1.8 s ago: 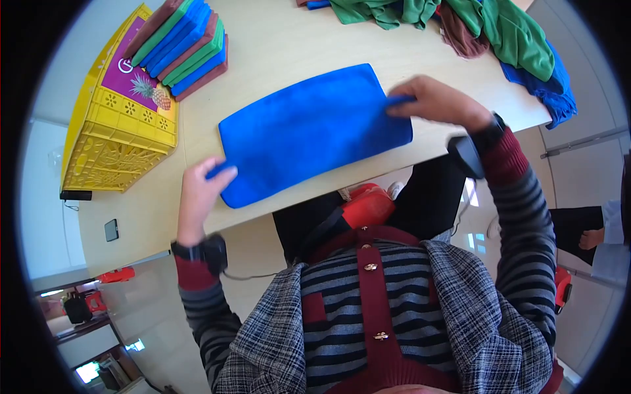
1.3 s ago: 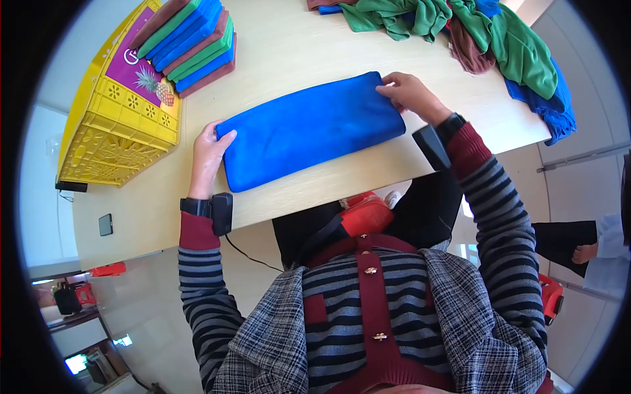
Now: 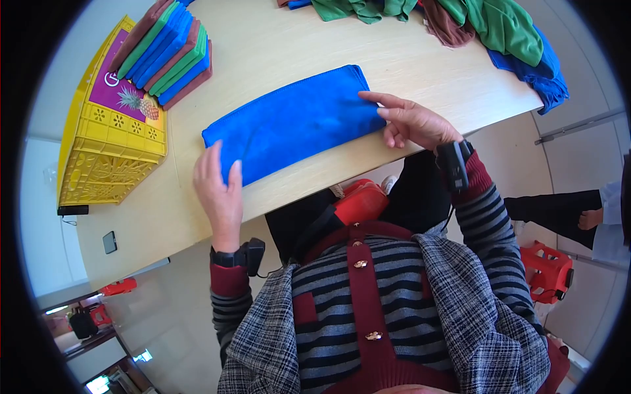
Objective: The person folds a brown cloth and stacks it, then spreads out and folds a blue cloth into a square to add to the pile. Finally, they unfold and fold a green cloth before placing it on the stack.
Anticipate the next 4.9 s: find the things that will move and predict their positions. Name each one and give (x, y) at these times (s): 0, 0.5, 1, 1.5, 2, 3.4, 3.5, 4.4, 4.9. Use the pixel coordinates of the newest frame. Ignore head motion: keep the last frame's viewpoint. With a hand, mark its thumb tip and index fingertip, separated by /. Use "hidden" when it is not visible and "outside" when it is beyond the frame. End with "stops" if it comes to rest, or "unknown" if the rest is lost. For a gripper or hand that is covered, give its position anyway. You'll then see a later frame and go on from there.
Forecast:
blue cloth: (292, 123) (290, 122) (292, 123) (281, 119) (292, 129) (288, 131) (288, 130) (277, 128) (267, 31)
left hand: (224, 161)/(204, 140) (339, 121)/(345, 99) (345, 136)/(348, 106) (340, 137)/(345, 105) (266, 155)/(268, 126) (221, 138)/(216, 126) (222, 138)/(217, 127) (188, 142)/(183, 136) (169, 119)/(165, 112)
right hand: (379, 110)/(364, 99) (372, 110)/(352, 116) (392, 116)/(376, 125) (302, 115)/(308, 85) (332, 125)/(335, 94) (343, 85)/(336, 69) (342, 84)/(336, 68) (354, 59)/(350, 54) (400, 22)/(395, 11)

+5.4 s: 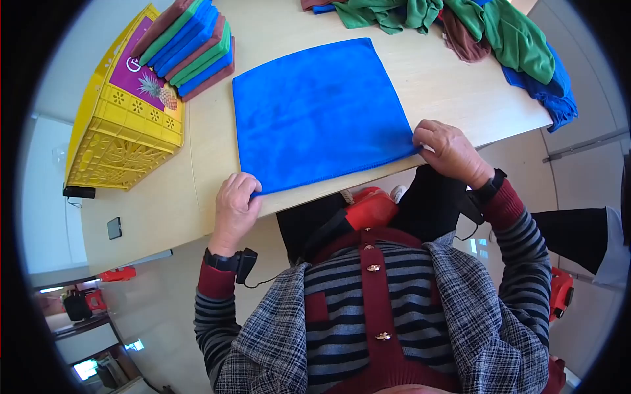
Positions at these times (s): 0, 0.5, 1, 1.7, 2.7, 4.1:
blue cloth: (317, 113) (328, 108) (322, 120) (318, 118) (320, 121) (322, 130)
left hand: (255, 195)/(256, 190) (304, 128)/(301, 100) (278, 142)/(265, 115) (285, 97)/(280, 76) (266, 82)/(252, 70) (285, 203)/(276, 171)
right hand: (425, 145)/(421, 138) (299, 129)/(306, 97) (376, 109)/(385, 81) (345, 110)/(352, 79) (338, 58)/(345, 40) (396, 177)/(384, 146)

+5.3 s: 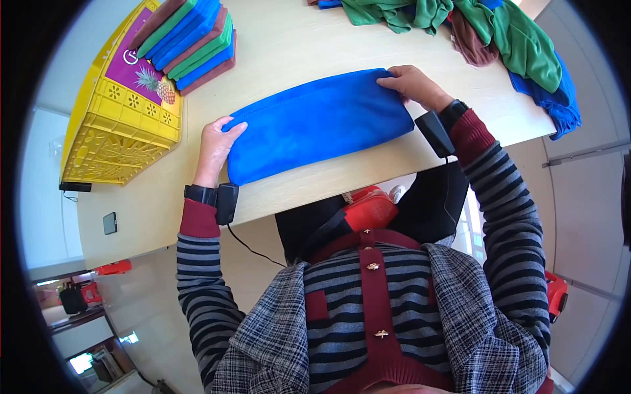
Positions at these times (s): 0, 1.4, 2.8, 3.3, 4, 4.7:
blue cloth: (315, 120) (318, 122) (312, 121) (309, 119) (302, 127) (303, 133)
left hand: (245, 123)/(239, 120) (270, 183)/(262, 156) (233, 138)/(241, 129) (249, 80)/(256, 73) (214, 148)/(217, 142) (236, 145)/(233, 132)
right hand: (376, 77)/(379, 81) (379, 156)/(374, 125) (323, 136)/(326, 106) (318, 156)/(309, 128) (372, 151)/(366, 123) (353, 97)/(348, 82)

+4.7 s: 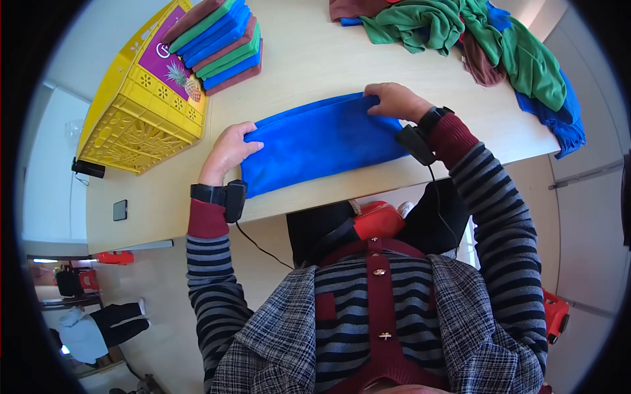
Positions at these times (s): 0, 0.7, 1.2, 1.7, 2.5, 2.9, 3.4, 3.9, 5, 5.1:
blue cloth: (321, 140) (339, 85) (331, 121) (339, 119) (349, 184) (335, 139) (340, 116) (342, 133) (341, 141) (338, 141)
left hand: (258, 145)/(256, 132) (245, 111)/(249, 104) (248, 163)/(251, 155) (281, 155)/(276, 130) (213, 221)/(206, 214) (226, 74)/(221, 68) (266, 72)/(262, 66) (265, 135)/(262, 128) (290, 147)/(290, 133) (327, 139)/(329, 115)
right hand: (369, 109)/(365, 96) (427, 123)/(425, 113) (390, 193)/(387, 184) (357, 189)/(347, 156) (466, 206)/(443, 201) (426, 43)/(417, 43) (398, 51)/(397, 49) (424, 115)/(420, 109) (383, 138)/(384, 121) (346, 131)/(349, 105)

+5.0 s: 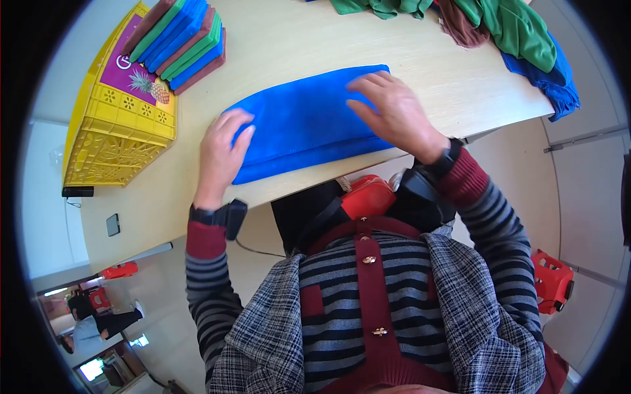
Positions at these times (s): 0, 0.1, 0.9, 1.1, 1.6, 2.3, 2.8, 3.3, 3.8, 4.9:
blue cloth: (308, 120) (306, 121) (313, 117) (313, 117) (295, 115) (299, 105) (311, 100) (308, 103) stops
left hand: (255, 135)/(253, 120) (293, 120)/(293, 95) (258, 144)/(246, 119) (275, 165)/(278, 145) (302, 133)/(296, 103) (241, 179)/(247, 165) (275, 143)/(266, 121) (277, 147)/(262, 123) (248, 124)/(238, 116) (248, 157)/(226, 136)
right hand: (354, 111)/(353, 92) (313, 109)/(313, 80) (366, 85)/(374, 57) (362, 91)/(360, 64) (341, 136)/(331, 116) (344, 113)/(339, 96) (283, 157)/(276, 127) (363, 83)/(357, 60) (361, 65)/(351, 51) (391, 87)/(390, 65)

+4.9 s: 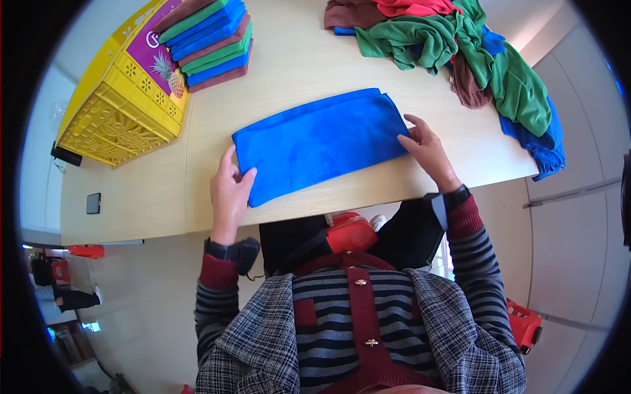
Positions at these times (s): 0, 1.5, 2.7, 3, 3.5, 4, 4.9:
blue cloth: (320, 141) (322, 162) stops
left hand: (253, 175)/(236, 149) (247, 192)/(239, 178) (266, 163)/(246, 140) (319, 169)/(308, 139) (279, 183)/(266, 158) (241, 187)/(226, 166) (256, 173)/(237, 171)
right hand: (400, 138)/(402, 117) (412, 166)/(414, 152) (375, 144)/(386, 119) (336, 164)/(339, 133) (359, 162)/(360, 136) (393, 157)/(401, 131) (314, 180)/(325, 145)

